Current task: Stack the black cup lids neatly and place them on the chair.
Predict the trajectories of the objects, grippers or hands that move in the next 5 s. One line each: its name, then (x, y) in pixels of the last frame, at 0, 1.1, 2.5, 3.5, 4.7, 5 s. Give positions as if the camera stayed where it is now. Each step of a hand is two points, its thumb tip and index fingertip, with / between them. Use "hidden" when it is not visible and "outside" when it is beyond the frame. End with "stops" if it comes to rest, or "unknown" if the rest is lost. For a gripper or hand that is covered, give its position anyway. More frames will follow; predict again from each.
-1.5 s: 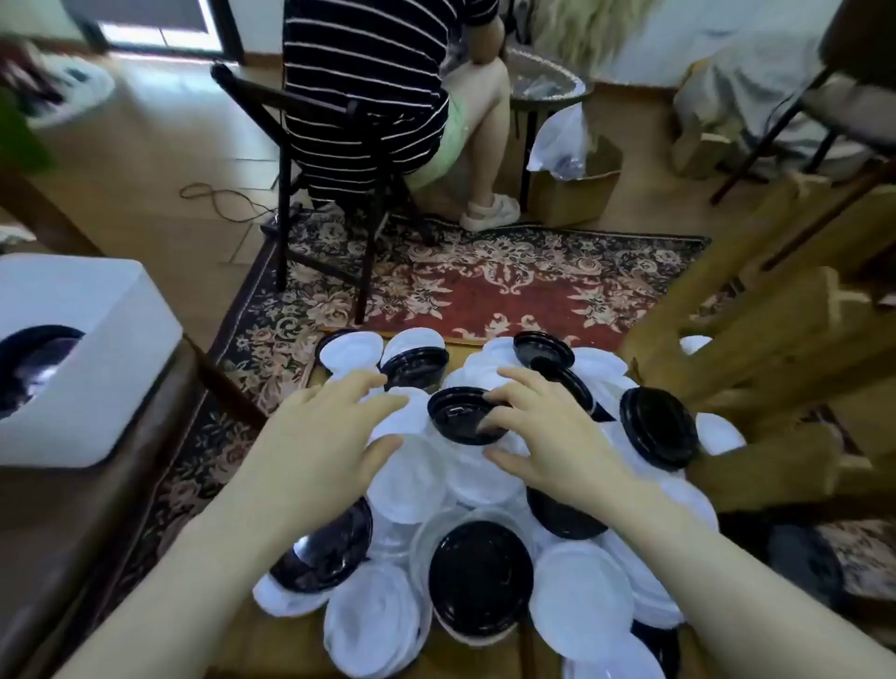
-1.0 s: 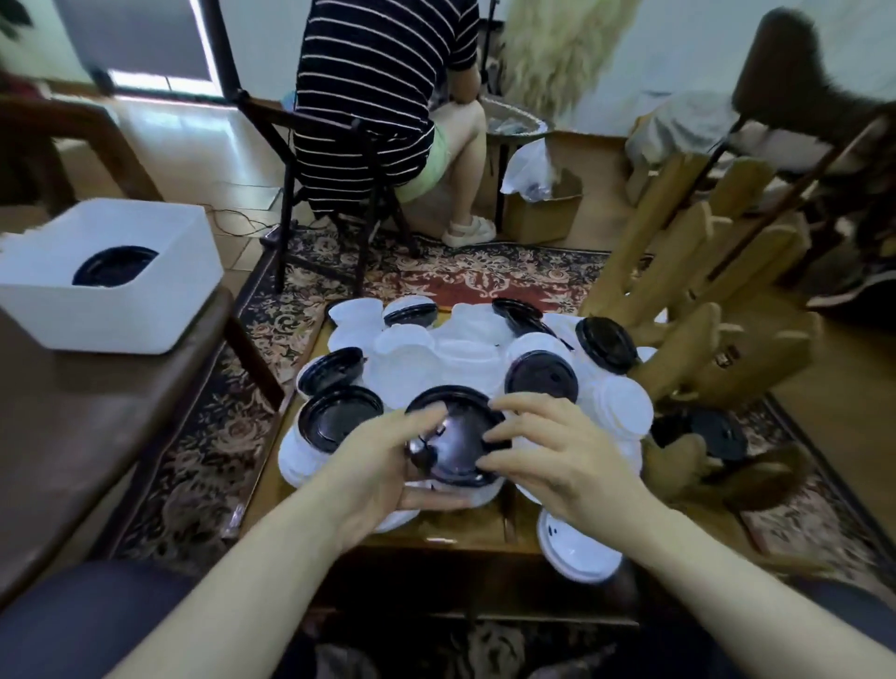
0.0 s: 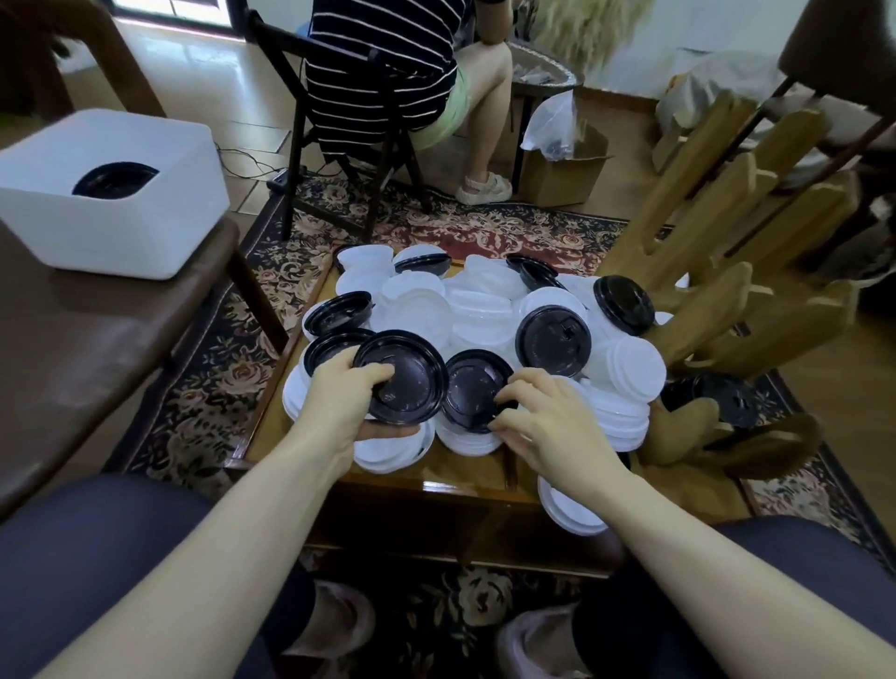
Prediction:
stack of black cup lids: (399, 377) (509, 378) (456, 402) (329, 449) (457, 487) (464, 490)
black cup lid: (476, 389) (509, 373) hidden hidden hidden hidden
black cup lid: (553, 340) (553, 340) (465, 394) (330, 445) hidden hidden
black cup lid: (333, 350) (333, 350) (333, 350) (355, 334) (458, 481) (464, 486)
left hand: (392, 367)/(401, 354) (505, 400)/(488, 360) (457, 376)/(466, 369) (338, 440)/(318, 421) (452, 454)/(453, 446) (466, 458)/(462, 440)
right hand: (493, 424)/(500, 428) (536, 389)/(521, 363) (459, 426)/(461, 338) (383, 361)/(376, 355) (490, 474)/(486, 455) (500, 472)/(493, 454)

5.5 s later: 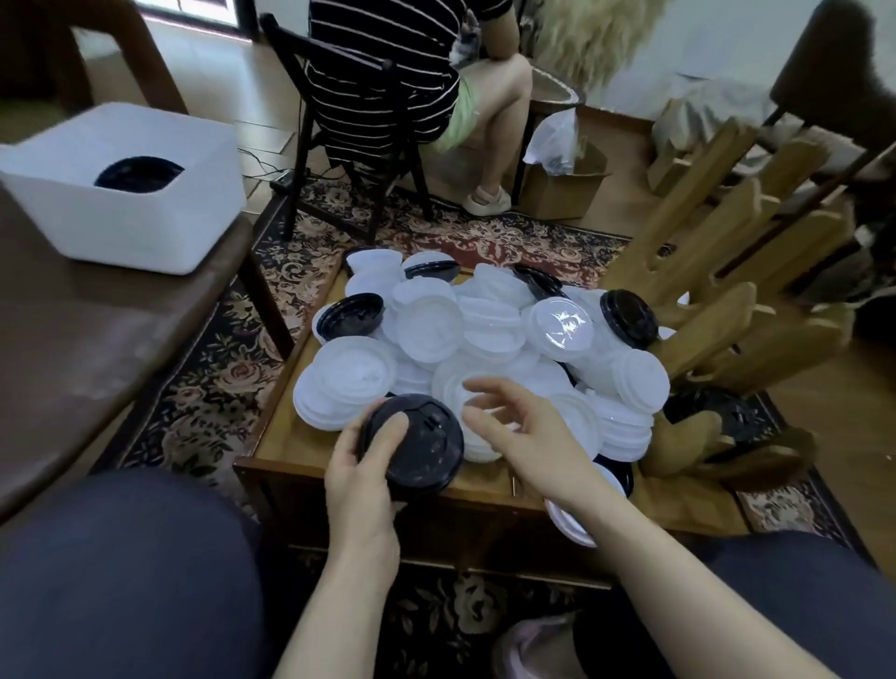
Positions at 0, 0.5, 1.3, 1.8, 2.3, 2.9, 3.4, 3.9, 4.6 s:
stack of black cup lids: (412, 447) (317, 407) (373, 396) (419, 319) (384, 279) (348, 262) (361, 265) (361, 260) (307, 271)
black cup lid: (412, 442) (314, 397) hidden hidden hidden hidden hidden hidden hidden
black cup lid: (350, 316) (346, 317) (390, 368) (424, 312) (386, 280) (351, 265) hidden hidden hidden
black cup lid: (431, 270) (431, 270) (431, 270) (431, 270) (431, 270) (429, 266) (378, 232) (363, 260) (308, 269)
left hand: (403, 416)/(392, 398) (292, 387)/(273, 372) (318, 356)/(331, 355) (401, 288)/(416, 284) (386, 262)/(376, 238) (336, 233)/(338, 229) (334, 229)/(340, 225) (350, 233)/(346, 229) (296, 249)/(292, 246)
right hand: (464, 410)/(458, 388) (367, 320)/(355, 307) (427, 357)/(411, 352) (448, 306)/(450, 281) (465, 256)/(453, 232) (449, 265)/(444, 264) (409, 225)/(397, 229) (383, 245)/(393, 237) (355, 251)/(363, 246)

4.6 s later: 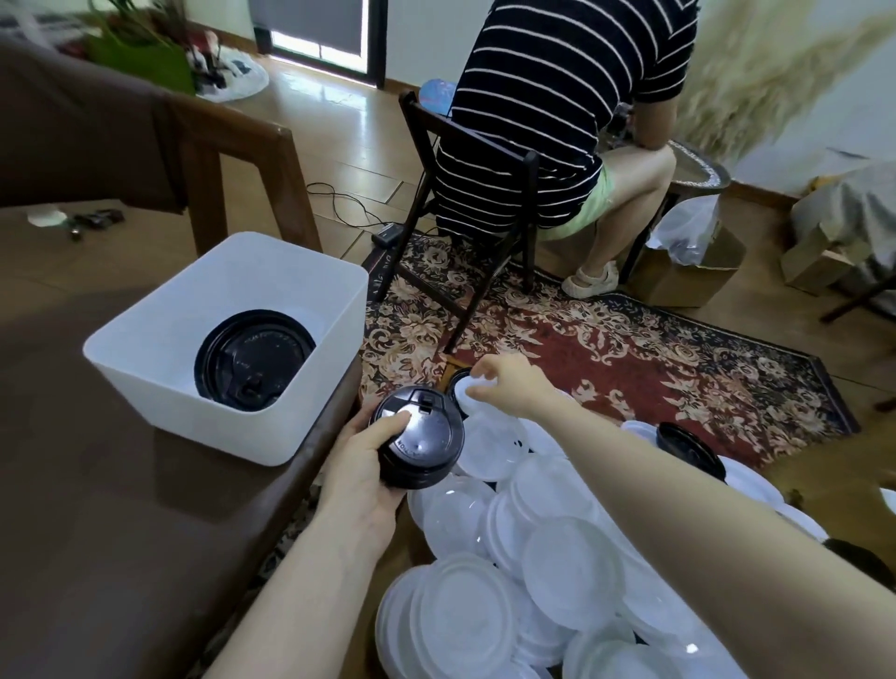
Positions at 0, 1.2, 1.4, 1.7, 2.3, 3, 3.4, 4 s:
stack of black cup lids: (417, 438) (430, 441) (432, 442) (432, 445) (434, 443) (486, 458) (557, 491) (624, 510)
black cup lid: (456, 384) (469, 357) (487, 348) (481, 346) (478, 330) (506, 433) (566, 487) (641, 505)
left hand: (411, 415)/(403, 395) (423, 419)/(413, 397) (424, 418)/(414, 398) (426, 419)/(416, 398) (429, 420)/(419, 396) (457, 398)/(478, 395) (554, 477)/(547, 416) (615, 470)/(616, 432)
right hand: (468, 385)/(475, 374) (454, 342)/(489, 334) (476, 327)/(505, 330) (474, 322)/(499, 330) (476, 301)/(497, 320) (492, 476)/(510, 395) (556, 538)/(566, 446) (720, 502)/(728, 512)

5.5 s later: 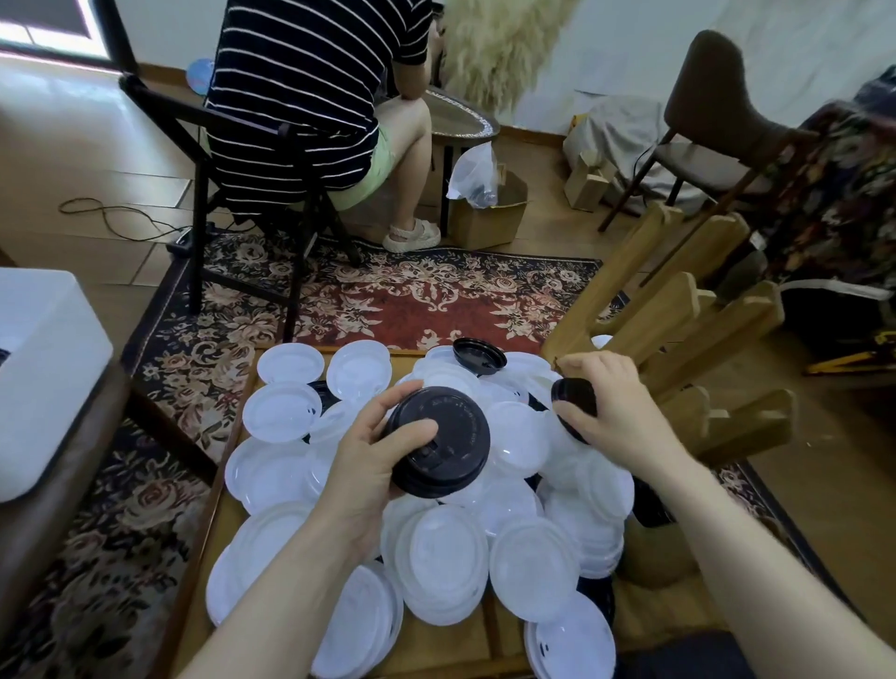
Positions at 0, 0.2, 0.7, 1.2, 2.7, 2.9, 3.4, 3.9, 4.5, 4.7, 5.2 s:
stack of black cup lids: (437, 442) (439, 446) (439, 448) (429, 451) (380, 411) (380, 410) (375, 422) (347, 416) (198, 403) (209, 405) (236, 424)
black cup lid: (574, 407) (573, 408) (579, 388) (471, 433) (385, 406) (384, 404) hidden hidden hidden hidden hidden
black cup lid: (479, 356) (479, 356) (479, 356) (479, 356) (470, 353) (471, 350) (426, 366) (354, 400) (204, 393) (215, 394) (239, 412)
left hand: (438, 427)/(427, 385) (436, 431)/(433, 386) (440, 431)/(433, 387) (419, 406)/(433, 388) (384, 402)/(363, 357) (385, 398)/(365, 355) (355, 381)/(360, 360) (322, 384)/(329, 363) (204, 385)/(175, 350) (208, 388)/(186, 355) (225, 402)/(215, 379)
right hand: (555, 403)/(561, 364) (579, 441)/(549, 365) (557, 426)/(548, 354) (437, 473)/(451, 376) (481, 364)/(481, 361) (483, 354)/(482, 355) (467, 365)/(453, 363) (386, 387)/(380, 377) (330, 345)/(322, 332) (313, 383)/(300, 372) (325, 376)/(319, 376)

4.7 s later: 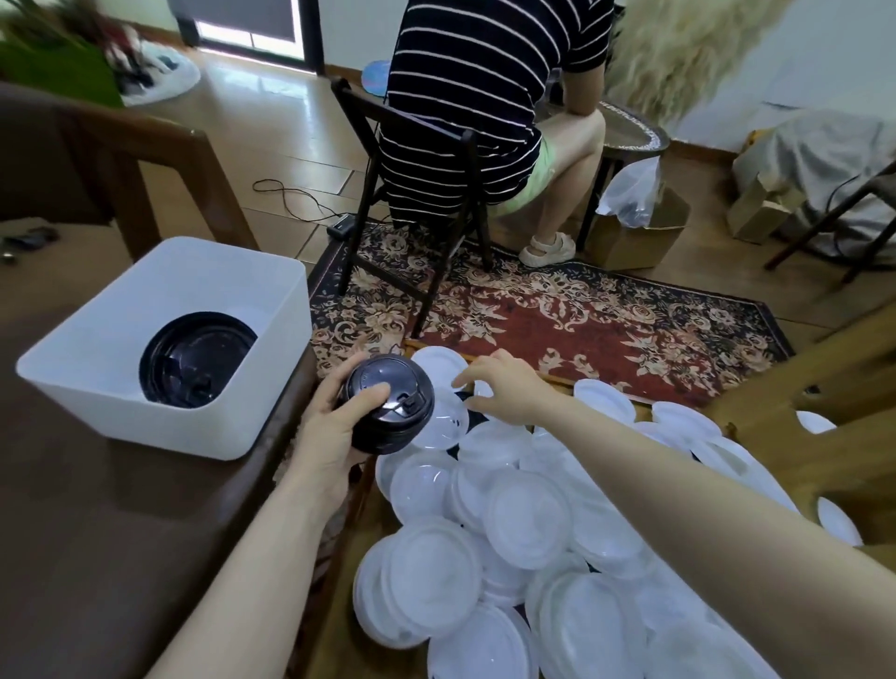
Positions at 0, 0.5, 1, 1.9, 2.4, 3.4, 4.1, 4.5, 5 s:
stack of black cup lids: (385, 405) (399, 425) (411, 430) (427, 426) (443, 437) (445, 412) (438, 405) (437, 406) (453, 421)
black cup lid: (388, 393) (399, 413) (412, 418) (429, 413) hidden hidden hidden hidden hidden
black cup lid: (473, 413) (468, 398) (464, 383) (480, 363) (463, 397) (447, 399) (439, 392) (440, 393) hidden
left hand: (388, 389)/(372, 352) (395, 403)/(386, 376) (408, 408)/(400, 379) (425, 402)/(414, 372) (423, 377)/(440, 371) (439, 386)/(430, 362) (432, 380)/(426, 357) (432, 379)/(425, 356) (440, 370)/(442, 360)
right hand: (465, 397)/(453, 382) (472, 389)/(463, 386) (490, 367)/(492, 366) (498, 363)/(498, 352) (467, 428)/(464, 399) (507, 395)/(506, 352) (486, 407)/(486, 364) (489, 397)/(499, 377) (476, 422)/(476, 355)

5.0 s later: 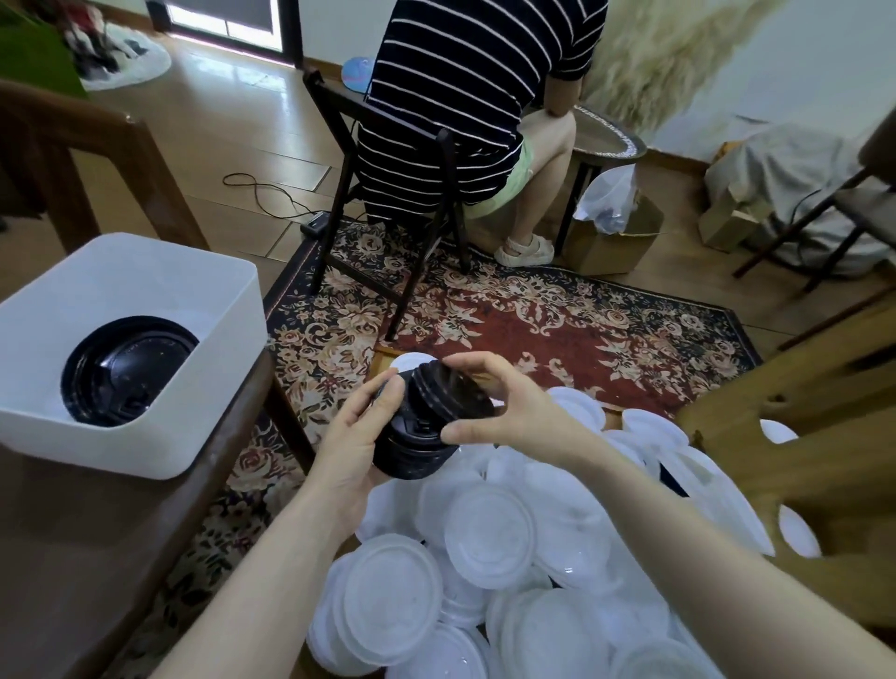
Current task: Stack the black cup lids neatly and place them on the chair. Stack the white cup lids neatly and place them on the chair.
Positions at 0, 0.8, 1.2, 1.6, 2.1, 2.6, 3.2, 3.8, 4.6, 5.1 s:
stack of black cup lids: (416, 434) (525, 558) outside outside outside outside outside outside outside outside
black cup lid: (452, 393) (537, 533) (593, 678) outside outside outside outside outside outside outside
left hand: (403, 380)/(406, 368) (527, 517)/(514, 463) (581, 678)/(559, 598) outside outside outside outside outside outside/(184, 673) (438, 665)/(446, 583)
right hand: (438, 436)/(442, 365) (551, 584)/(551, 474) outside/(613, 610) outside outside outside/(17, 641) outside/(15, 508) outside/(1, 504) outside/(272, 634) outside/(583, 659)

